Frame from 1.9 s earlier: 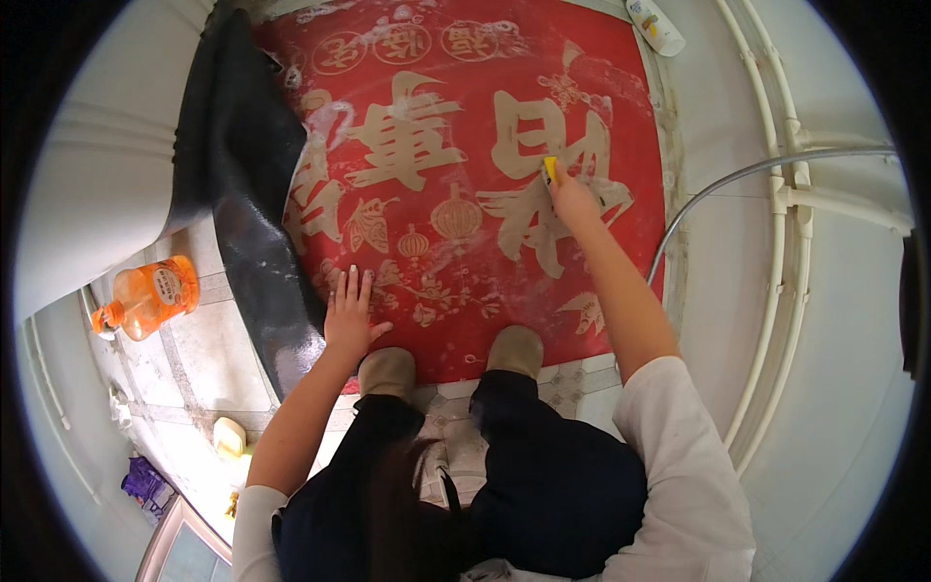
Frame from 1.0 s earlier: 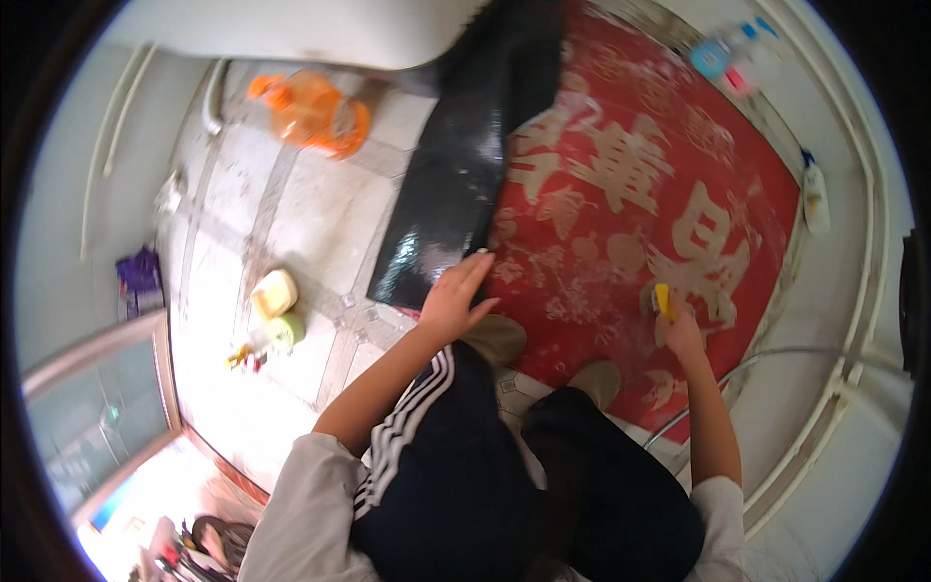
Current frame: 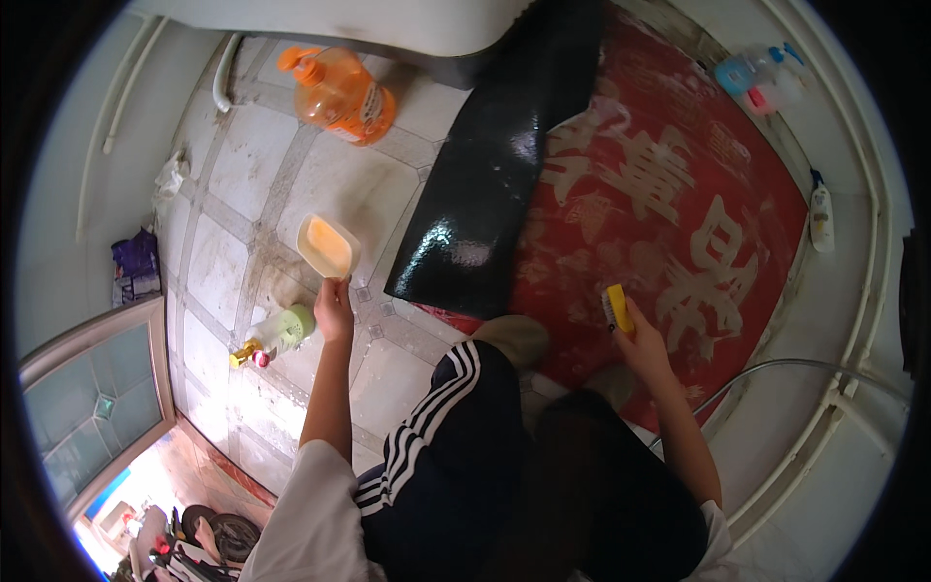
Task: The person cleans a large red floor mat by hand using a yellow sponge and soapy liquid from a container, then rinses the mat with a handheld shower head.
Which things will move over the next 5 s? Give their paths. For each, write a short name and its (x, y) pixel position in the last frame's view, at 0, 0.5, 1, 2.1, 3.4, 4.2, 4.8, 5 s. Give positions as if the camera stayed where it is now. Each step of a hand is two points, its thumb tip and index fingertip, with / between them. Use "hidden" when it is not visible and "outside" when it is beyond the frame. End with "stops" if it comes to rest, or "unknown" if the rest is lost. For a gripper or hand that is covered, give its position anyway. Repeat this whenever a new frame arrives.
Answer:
yellow scrub brush: (617, 308) (565, 265) (551, 252) (592, 296) (707, 323) (653, 347) (682, 319) (633, 336)
white soap dish with orange soap: (329, 247) (521, 262) (549, 256) (547, 255) (373, 207) (386, 214) stops
left hand: (344, 281)/(339, 286) (483, 302)/(485, 294) (520, 290)/(517, 281) (517, 290)/(509, 285) (360, 244)/(352, 246) (469, 286)/(463, 242) (543, 281)/(561, 205) (573, 268)/(547, 200)
right hand: (620, 330)/(634, 293) (583, 300)/(575, 256) (563, 282)/(558, 248) (601, 320)/(593, 296) (698, 333)/(703, 327) (652, 358)/(670, 337) (677, 331)/(692, 317) (622, 353)/(637, 331)

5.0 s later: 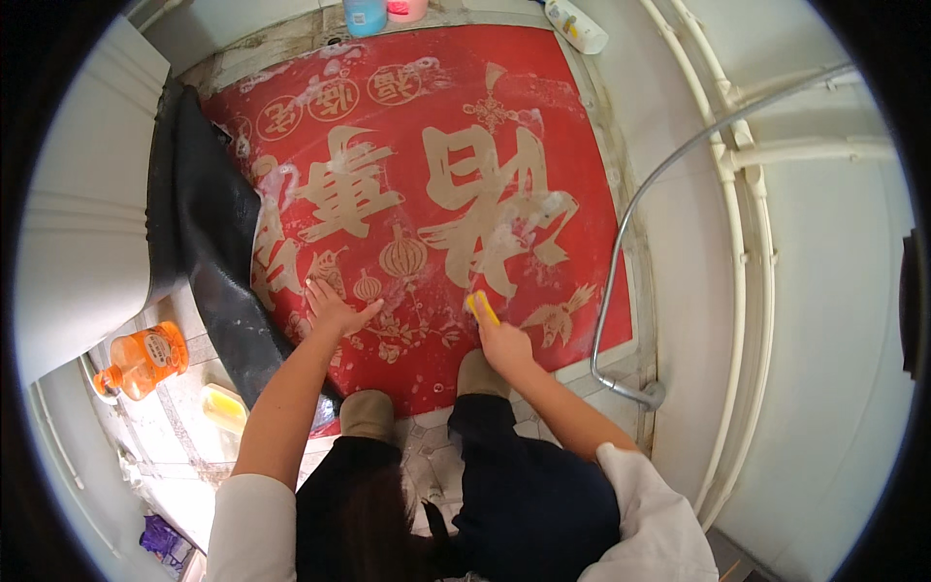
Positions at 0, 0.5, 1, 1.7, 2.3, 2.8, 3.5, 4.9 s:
yellow scrub brush: (480, 307) (481, 258) (564, 211) (548, 267) (594, 179) (543, 157) (486, 87) (627, 308)
right hand: (482, 330)/(481, 299) (490, 283)/(489, 252) (565, 228)/(572, 205) (550, 278)/(560, 246) (577, 188)/(589, 177) (543, 178)/(555, 158) (485, 103)/(491, 113) (618, 306)/(630, 306)

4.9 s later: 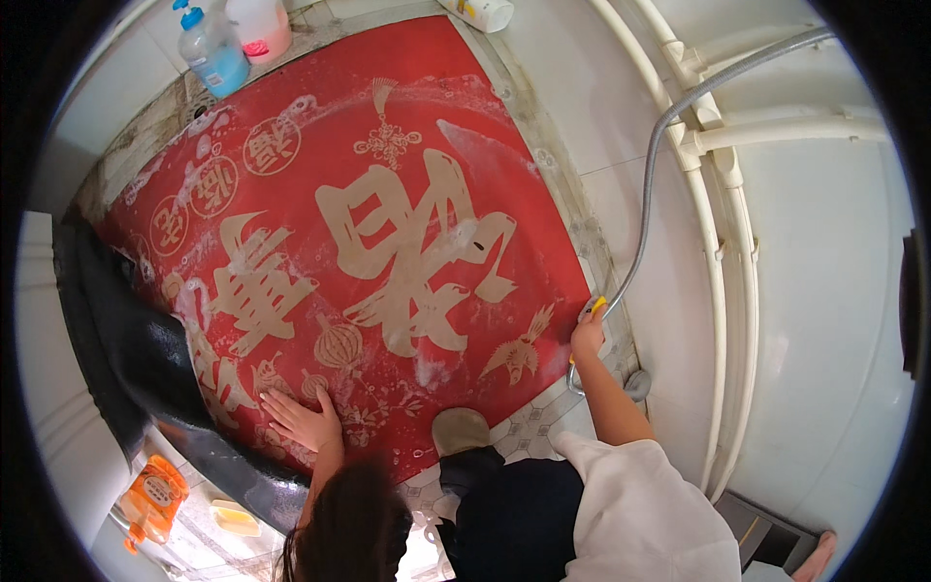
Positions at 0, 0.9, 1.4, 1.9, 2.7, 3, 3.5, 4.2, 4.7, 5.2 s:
yellow scrub brush: (596, 307) (426, 106) (410, 267) (426, 119) (497, 156) (270, 283) (307, 200) (318, 353) (322, 236) (304, 252)
right hand: (586, 309)/(599, 302) (419, 117)/(444, 95) (420, 294)/(419, 254) (414, 140)/(422, 152) (478, 178)/(493, 164) (289, 303)/(277, 278) (317, 231)/(311, 206) (341, 355)/(312, 337) (334, 261)/(348, 232) (319, 277)/(344, 261)

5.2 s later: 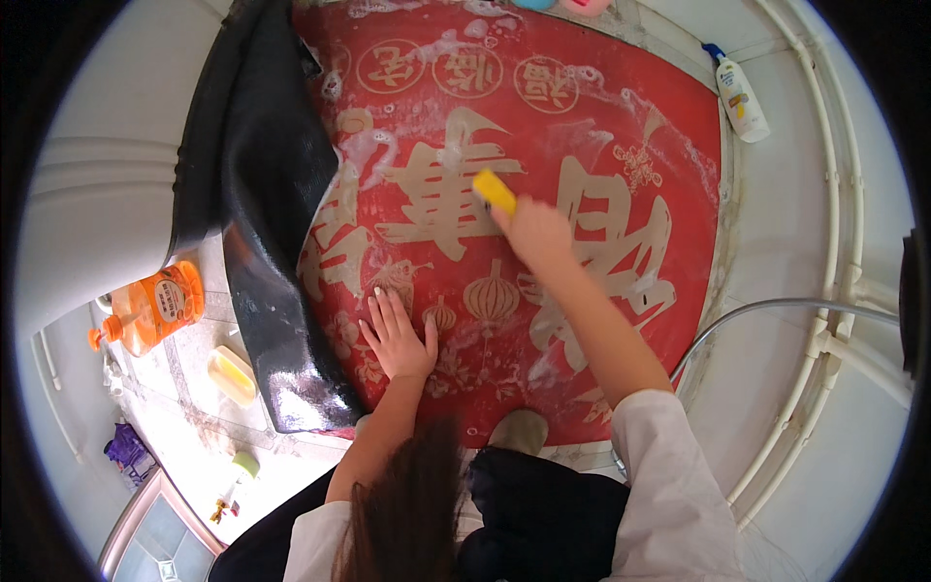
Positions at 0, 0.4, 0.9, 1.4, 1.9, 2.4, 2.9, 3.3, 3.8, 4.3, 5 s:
yellow scrub brush: (493, 192) (519, 333) (511, 323) (498, 293) (504, 252) (518, 195) (534, 183) (515, 198) (490, 141) (625, 222) (688, 318)
right hand: (494, 224)/(522, 226) (518, 352)/(519, 368) (518, 324)/(526, 329) (511, 307)/(530, 307) (511, 273)/(534, 273) (518, 227)/(538, 235) (525, 212)/(548, 221) (526, 219)/(548, 225) (506, 163)/(523, 175) (614, 231)/(608, 250) (670, 308)/(659, 324)

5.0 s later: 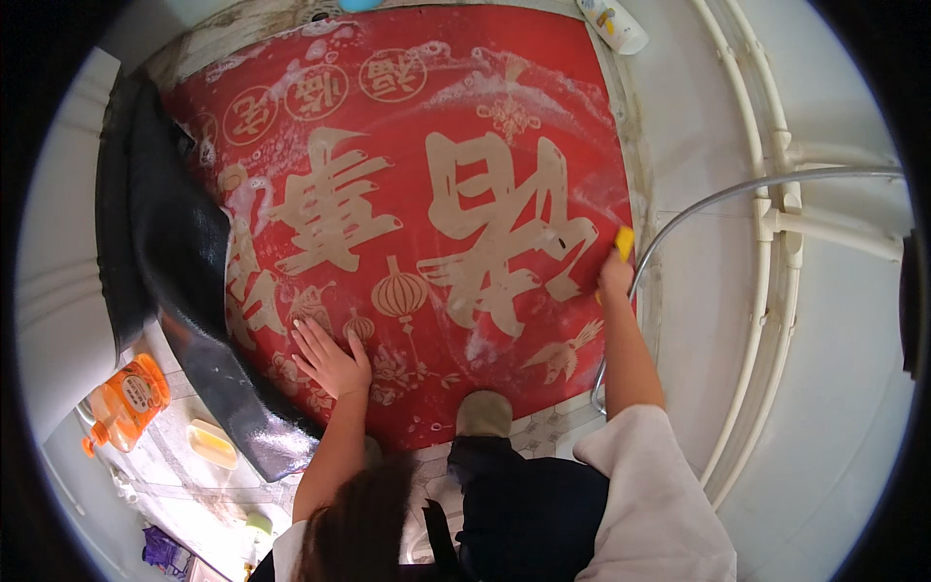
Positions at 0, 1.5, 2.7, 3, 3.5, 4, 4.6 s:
yellow scrub brush: (623, 244) (613, 327) (616, 223) (496, 340) (576, 217) (582, 220) (558, 222)
right hand: (600, 241)/(595, 261) (606, 330)/(595, 347) (597, 232)/(594, 251) (510, 350)/(520, 347) (563, 237)/(570, 251) (575, 237)/(583, 249) (557, 240)/(561, 253)

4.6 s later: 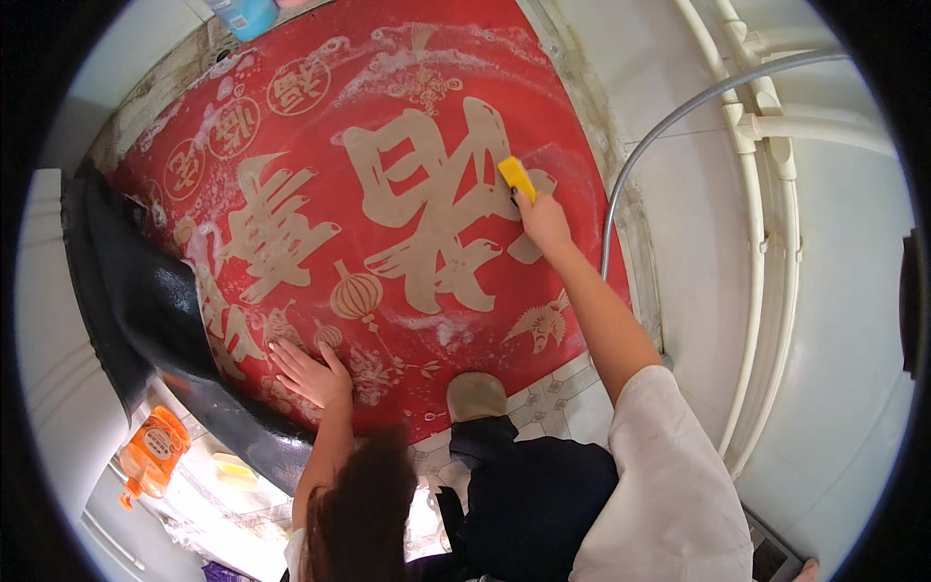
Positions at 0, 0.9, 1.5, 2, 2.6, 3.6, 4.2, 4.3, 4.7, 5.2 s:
yellow scrub brush: (516, 179) (541, 283) (547, 336) (502, 313) (501, 325) (489, 229) (469, 241) (480, 254) (555, 314) (534, 336)
right hand: (518, 199)/(528, 211) (537, 300)/(540, 306) (537, 351)/(536, 358) (507, 335)/(513, 337) (505, 339)/(508, 345) (488, 247)/(505, 251) (467, 267)/(485, 268) (479, 278)/(494, 282) (556, 331)/(560, 339) (538, 346)/(540, 353)

